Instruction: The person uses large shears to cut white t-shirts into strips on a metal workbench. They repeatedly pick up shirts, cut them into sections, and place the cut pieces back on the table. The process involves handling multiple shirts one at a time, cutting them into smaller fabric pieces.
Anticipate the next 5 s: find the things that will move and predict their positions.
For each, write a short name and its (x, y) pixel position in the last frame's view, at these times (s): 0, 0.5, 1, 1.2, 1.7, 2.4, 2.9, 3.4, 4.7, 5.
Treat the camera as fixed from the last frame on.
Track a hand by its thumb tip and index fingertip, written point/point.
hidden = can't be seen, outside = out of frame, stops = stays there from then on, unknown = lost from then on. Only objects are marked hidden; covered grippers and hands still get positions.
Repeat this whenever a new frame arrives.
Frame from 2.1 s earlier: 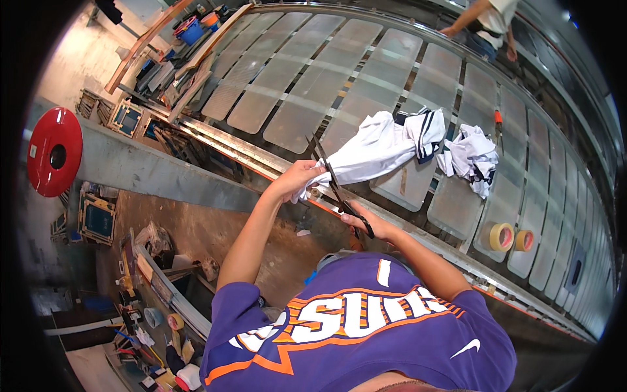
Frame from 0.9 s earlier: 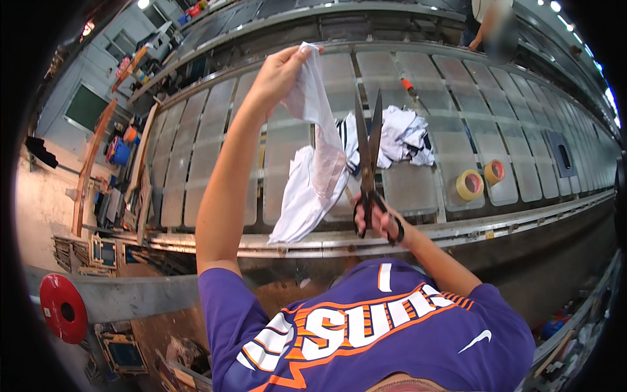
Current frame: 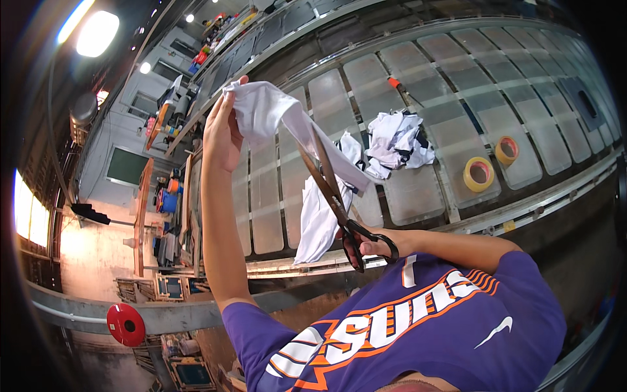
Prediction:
large black-handled shears: (335, 201) (310, 180) (318, 195) (318, 187) (326, 189) (330, 173) (347, 178) (326, 176) (477, 176) (469, 177)
white fabric strip: (284, 118) (265, 116) (267, 124) (282, 131) (278, 116) (312, 165) (246, 114) (264, 126) (427, 117) (427, 117)
left hand: (230, 91)/(244, 80) (214, 109)/(229, 102) (232, 106)/(247, 102) (253, 116)/(269, 114) (244, 96)/(258, 96) (308, 149)/(323, 145) (258, 107)/(255, 102) (269, 117)/(265, 109) (395, 189)/(387, 178) (319, 221)/(311, 218)
right hand: (357, 243)/(337, 236) (329, 223)/(315, 214) (338, 236)/(324, 228) (334, 228)/(322, 218) (343, 233)/(329, 220) (336, 203)/(343, 211) (354, 224)/(344, 208) (332, 213)/(326, 212) (470, 200)/(460, 192) (460, 197)/(450, 195)

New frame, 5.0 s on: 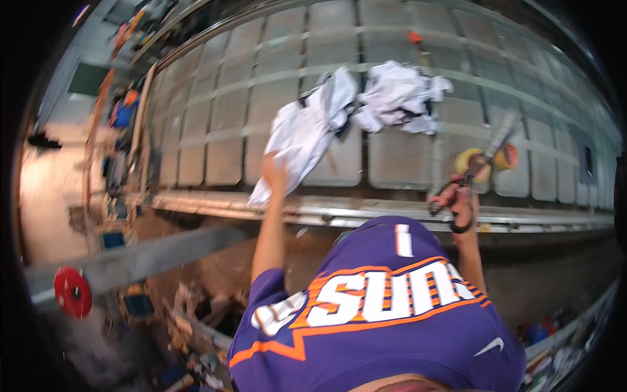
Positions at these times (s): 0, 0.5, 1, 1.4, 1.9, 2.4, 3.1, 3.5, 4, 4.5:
large black-handled shears: (475, 171) (461, 156) (453, 157) (454, 162) (450, 160) (443, 155) (397, 140) (362, 134) (406, 119) (423, 66)
white t-shirt with navy trim: (306, 135) (306, 135) (315, 125) (324, 128) (330, 132) (331, 134) (355, 139) (334, 144) (301, 156) (318, 117)
left hand: (287, 158)/(279, 153) (299, 162)/(278, 144) (334, 140)/(339, 119) (328, 112)/(330, 107) (326, 100)/(326, 96) (326, 103)/(328, 99) (345, 160)/(349, 153) (351, 181)/(348, 169) (314, 177)/(342, 174) (253, 118)/(256, 113)
right hand: (462, 188)/(448, 179) (439, 179)/(434, 175) (433, 182)/(427, 179) (433, 183)/(427, 180) (430, 183)/(424, 180) (423, 181)/(416, 180) (378, 184)/(383, 168) (362, 177)/(362, 158) (396, 155)/(392, 144) (414, 80)/(406, 78)

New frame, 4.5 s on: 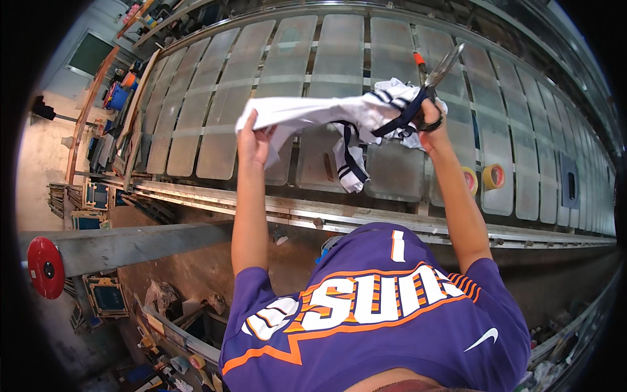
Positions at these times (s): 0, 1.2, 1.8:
large black-handled shears: (431, 86) (436, 183) (387, 167)
white t-shirt with navy trim: (333, 118) (326, 158) (316, 164)
left hand: (256, 113)/(259, 108) (337, 123)/(335, 116) (336, 152)/(336, 147)
right hand: (421, 99)/(413, 95) (427, 209)/(430, 196) (395, 196)/(398, 193)

